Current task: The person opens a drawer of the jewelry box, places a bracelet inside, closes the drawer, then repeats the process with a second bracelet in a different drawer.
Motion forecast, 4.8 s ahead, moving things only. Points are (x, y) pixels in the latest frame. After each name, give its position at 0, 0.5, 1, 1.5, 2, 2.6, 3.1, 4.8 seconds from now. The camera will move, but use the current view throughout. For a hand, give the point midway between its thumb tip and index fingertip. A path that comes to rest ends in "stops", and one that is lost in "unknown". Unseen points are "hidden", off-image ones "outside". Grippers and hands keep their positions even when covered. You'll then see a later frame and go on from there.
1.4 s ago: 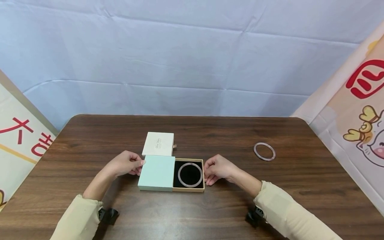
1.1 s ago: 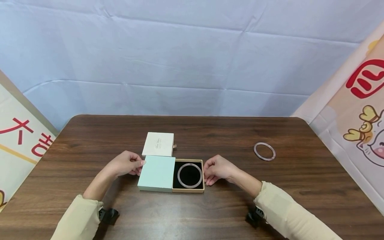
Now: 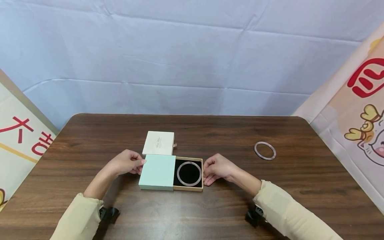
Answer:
drawer of mint green jewelry box: (188, 174) (187, 173) (187, 173) (187, 173) (185, 174) (182, 174) (180, 173) (175, 174)
right hand: (208, 175) (207, 174) (206, 173) (206, 173) (203, 174) (196, 173) (193, 173) (182, 173)

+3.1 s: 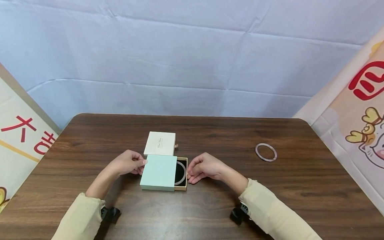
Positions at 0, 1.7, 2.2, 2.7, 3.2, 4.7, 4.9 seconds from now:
left hand: (150, 165) (150, 165) (151, 165) (151, 165) (151, 165) (149, 149) (151, 148)
right hand: (194, 173) (184, 174) (182, 174) (184, 173) (192, 166) (197, 164) (197, 164)

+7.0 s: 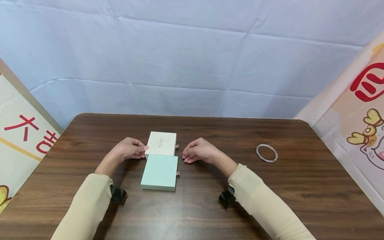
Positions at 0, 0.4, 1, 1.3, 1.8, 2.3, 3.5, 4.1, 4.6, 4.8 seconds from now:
drawer of white jewelry box: (176, 146) (176, 146) (176, 146) (176, 146) (176, 146) (177, 145) (181, 146) (182, 147) stops
right hand: (188, 154) (186, 148) (183, 147) (185, 148) (186, 148) (189, 148) (194, 149) (197, 148) (200, 149) (200, 149)

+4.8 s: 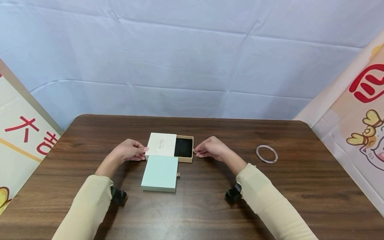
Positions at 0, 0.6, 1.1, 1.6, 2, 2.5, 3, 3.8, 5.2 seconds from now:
right hand: (200, 150) (202, 150) (204, 150) (205, 150) (207, 150) (209, 150) (210, 149) (212, 146) (250, 132)

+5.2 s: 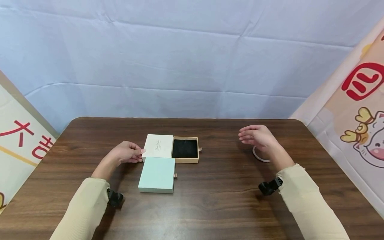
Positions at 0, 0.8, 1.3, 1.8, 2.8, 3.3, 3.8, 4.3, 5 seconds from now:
pale translucent bangle bracelet: (262, 155) (262, 155) (262, 155) (262, 155) (263, 153) (261, 153) (258, 153) (256, 151) (249, 146)
right hand: (246, 132) (266, 137) (271, 141) (271, 144) (272, 149) (271, 150) (268, 150) (268, 148) (261, 141)

